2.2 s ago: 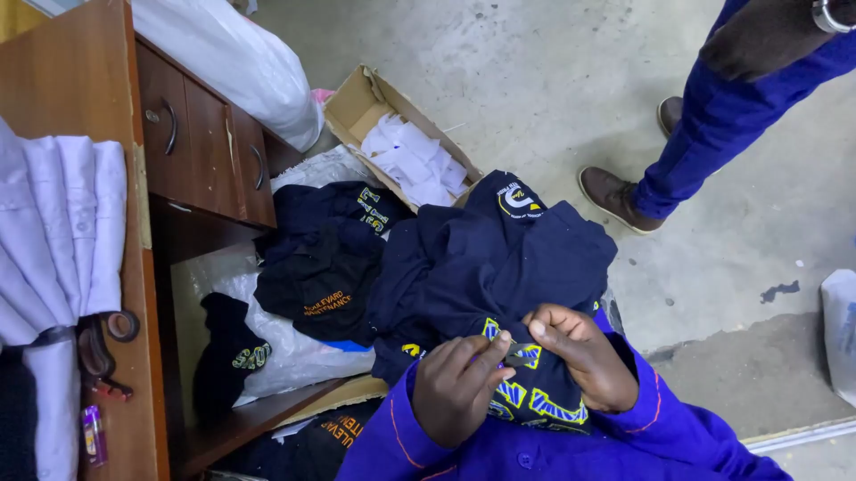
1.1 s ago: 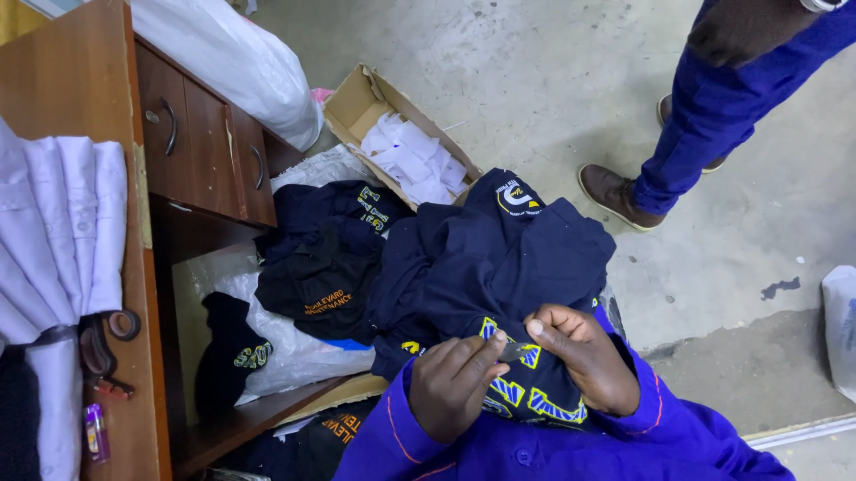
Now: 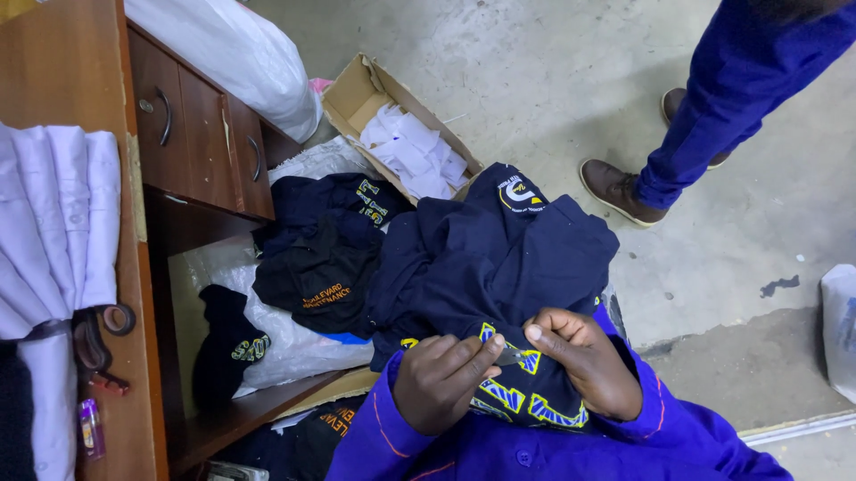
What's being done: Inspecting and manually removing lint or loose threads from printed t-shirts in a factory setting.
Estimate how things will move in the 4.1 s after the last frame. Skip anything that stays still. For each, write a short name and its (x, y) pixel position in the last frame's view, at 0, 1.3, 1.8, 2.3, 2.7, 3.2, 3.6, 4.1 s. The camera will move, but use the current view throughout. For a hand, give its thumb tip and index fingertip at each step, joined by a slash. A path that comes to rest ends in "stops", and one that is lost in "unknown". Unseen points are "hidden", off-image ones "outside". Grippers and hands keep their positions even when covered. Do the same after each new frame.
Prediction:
navy t-shirt with yellow and blue lettering: (495, 318) (492, 324) (503, 314) (495, 317) (494, 320) (493, 309) (485, 297) (484, 302)
purple thread snips: (507, 355) hidden (427, 373) (431, 365) (435, 359) (438, 352) (386, 329) (379, 360)
left hand: (498, 364)/(502, 340) (510, 391)/(534, 361) (443, 355)/(457, 333) (482, 338)/(481, 336) (496, 392)/(521, 367) (451, 336)/(463, 338) (411, 316)/(418, 313) (403, 341)/(412, 342)
right hand: (529, 327)/(541, 350) (531, 329)/(538, 351) (536, 317)/(537, 334) (528, 313)/(536, 333) (533, 316)/(544, 338) (547, 285)/(551, 302) (583, 296)/(550, 273) (539, 329)/(573, 330)

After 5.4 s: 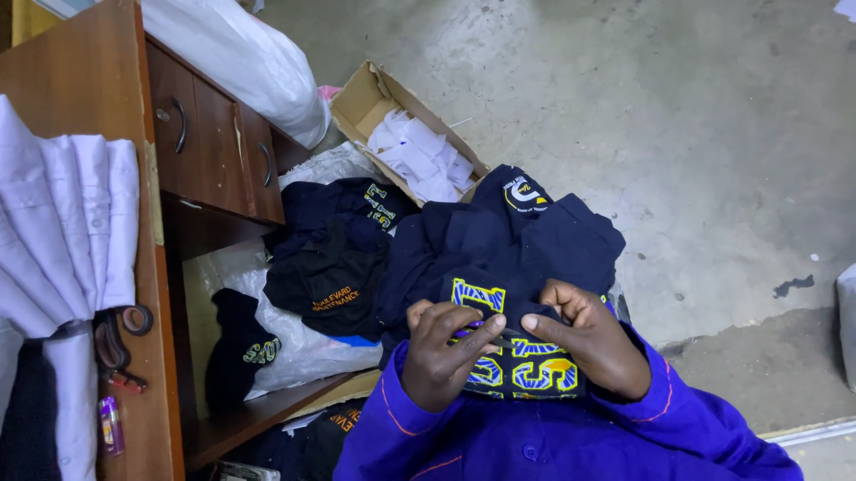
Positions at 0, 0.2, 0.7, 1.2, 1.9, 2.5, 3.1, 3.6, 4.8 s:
purple thread snips: (481, 327) (484, 330) (495, 335) (501, 339) (503, 340) (499, 360) (498, 375) (499, 364) (516, 350)
left hand: (494, 338)/(500, 319) (493, 342)/(500, 322) (495, 341)/(504, 323) (496, 339)/(504, 324) (497, 340)/(506, 326) (510, 369)/(510, 340) (524, 372)/(499, 346) (526, 357)/(499, 338) (530, 358)/(509, 339)
right hand: (525, 319)/(551, 324) (526, 317)/(555, 325) (526, 317)/(558, 328) (525, 317)/(557, 331) (526, 318)/(558, 330) (535, 308)/(556, 328) (557, 298)/(560, 322) (559, 295)/(562, 319) (539, 301)/(550, 314)

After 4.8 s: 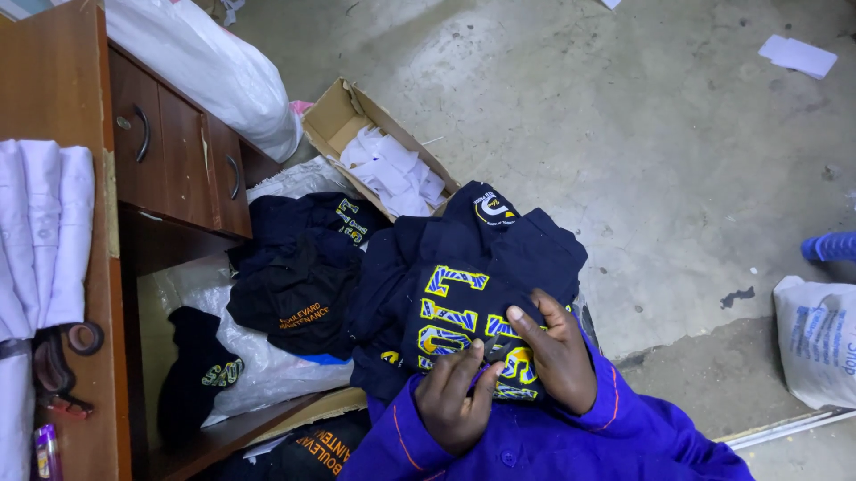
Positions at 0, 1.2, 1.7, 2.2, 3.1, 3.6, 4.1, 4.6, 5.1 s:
navy t-shirt with yellow and blue lettering: (468, 305) (468, 307) (466, 306) (465, 307) (468, 307) (468, 308) (485, 310) (464, 306) (461, 308)
purple thread snips: (487, 358) (480, 358) (472, 355) (473, 356) (476, 357) (477, 353) (457, 369) (464, 360) (463, 363)
left hand: (500, 366)/(480, 347) (492, 366)/(472, 348) (485, 361)/(463, 344) (486, 362)/(465, 345) (483, 365)/(470, 343) (475, 360)/(469, 344) (476, 366)/(463, 340) stops
right hand: (508, 310)/(519, 322) (511, 312)/(521, 324) (512, 312)/(523, 326) (512, 311)/(529, 330) (505, 309)/(534, 325) (504, 310)/(517, 319) (524, 341)/(510, 320) (500, 317)/(497, 300) (501, 319)/(494, 307)

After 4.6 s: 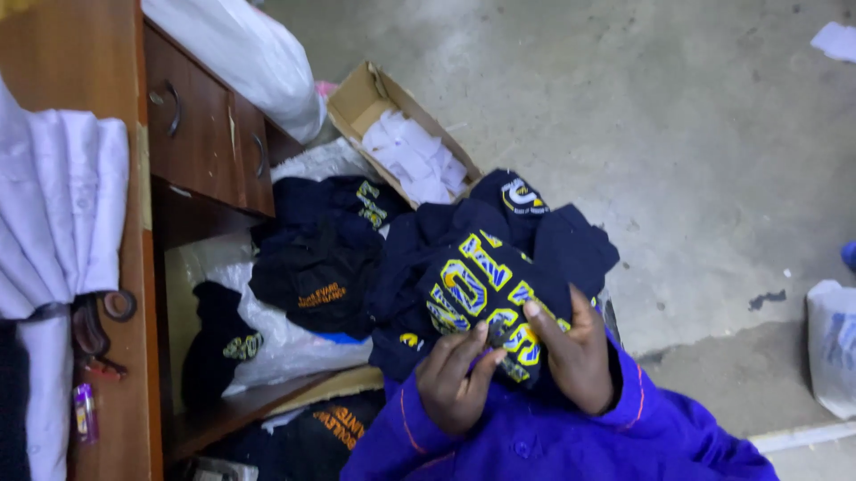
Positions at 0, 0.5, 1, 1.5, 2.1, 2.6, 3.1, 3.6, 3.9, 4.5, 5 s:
purple thread snips: (487, 346) (486, 349) (508, 347) (478, 350) (502, 340) (509, 350) (510, 349) (508, 358) (508, 359) (509, 360) (504, 364)
left hand: (499, 352)/(484, 330) (496, 356)/(487, 331) (511, 358)/(502, 338) (498, 350)/(485, 325) (503, 348)/(497, 324) (515, 361)/(502, 343) (512, 363)/(502, 344) (515, 369)/(502, 345) (516, 370)/(503, 345) (510, 367)/(506, 350) (512, 377)/(499, 352)
right hand: (527, 305)/(524, 287) (527, 307)/(520, 294) (528, 303)/(532, 315) (528, 311)/(526, 301) (522, 302)/(531, 306) (534, 291)/(553, 313) (534, 293)/(554, 312) (532, 293)/(538, 300) (534, 293)/(536, 297) (533, 294)/(566, 316) (549, 285)/(542, 276)

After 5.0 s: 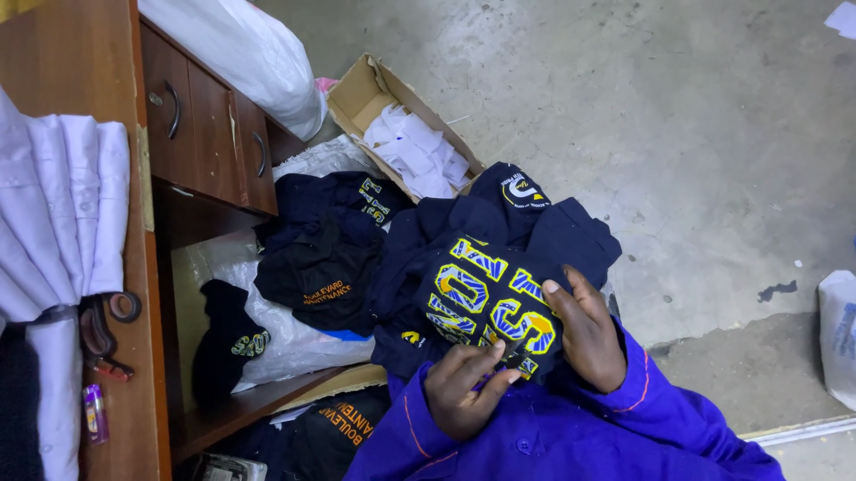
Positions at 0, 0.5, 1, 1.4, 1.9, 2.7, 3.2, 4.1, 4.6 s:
navy t-shirt with yellow and blue lettering: (492, 287) (491, 288) (490, 290) (492, 291) (489, 284) (493, 285) (492, 286) (489, 288) (463, 283)
purple thread snips: (506, 361) (510, 359) (504, 353) (508, 353) (482, 328) (505, 339) (503, 337) (464, 326) (393, 288)
left hand: (514, 373)/(501, 348) (511, 371)/(504, 351) (502, 356)/(500, 338) (505, 353)/(502, 339) (488, 328)/(482, 308) (513, 345)/(506, 322) (506, 337)/(506, 328) (475, 329)/(474, 303) (377, 277)/(401, 266)
right hand: (551, 280)/(545, 271) (546, 276)/(532, 278) (533, 279)/(518, 286) (526, 281)/(507, 290) (546, 301)/(511, 272) (523, 301)/(528, 286) (521, 303)/(532, 295) (519, 327)/(498, 305) (440, 339)/(420, 293)

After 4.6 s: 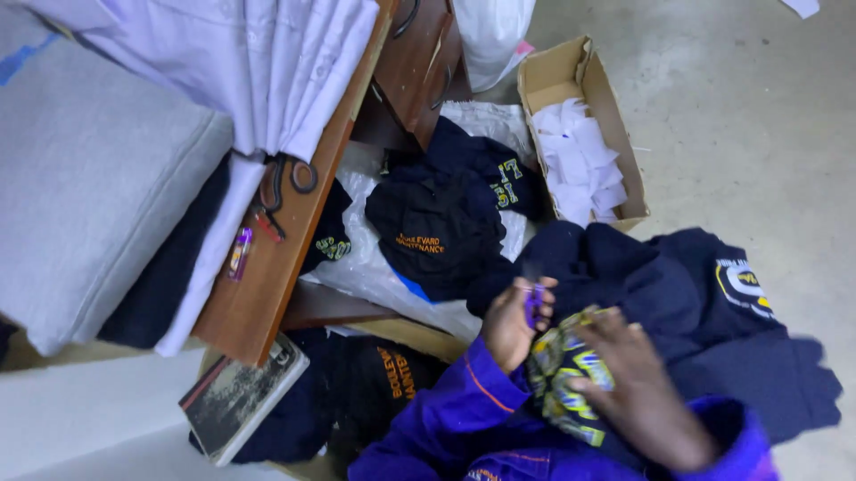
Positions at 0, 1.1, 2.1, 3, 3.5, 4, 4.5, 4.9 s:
navy t-shirt with yellow and blue lettering: (629, 347) (587, 274) (604, 358) (653, 416) (653, 416) (653, 416) (653, 416) hidden
black garment with orange lettering: (433, 234) (435, 214) (470, 304) (610, 245) (646, 152) (639, 261) (718, 298) (656, 401)
left hand: (524, 281)/(550, 283) (482, 216)/(466, 205) (439, 255)/(442, 258) (515, 282)/(511, 274) (406, 132)/(430, 98) (484, 236)/(494, 222) (409, 309)/(436, 281) (520, 374)/(534, 371)
right hand: (571, 386)/(574, 329) (561, 296)/(570, 320) (557, 312)/(560, 331) (669, 213)/(659, 213) outside (815, 252)/(794, 244) outside outside

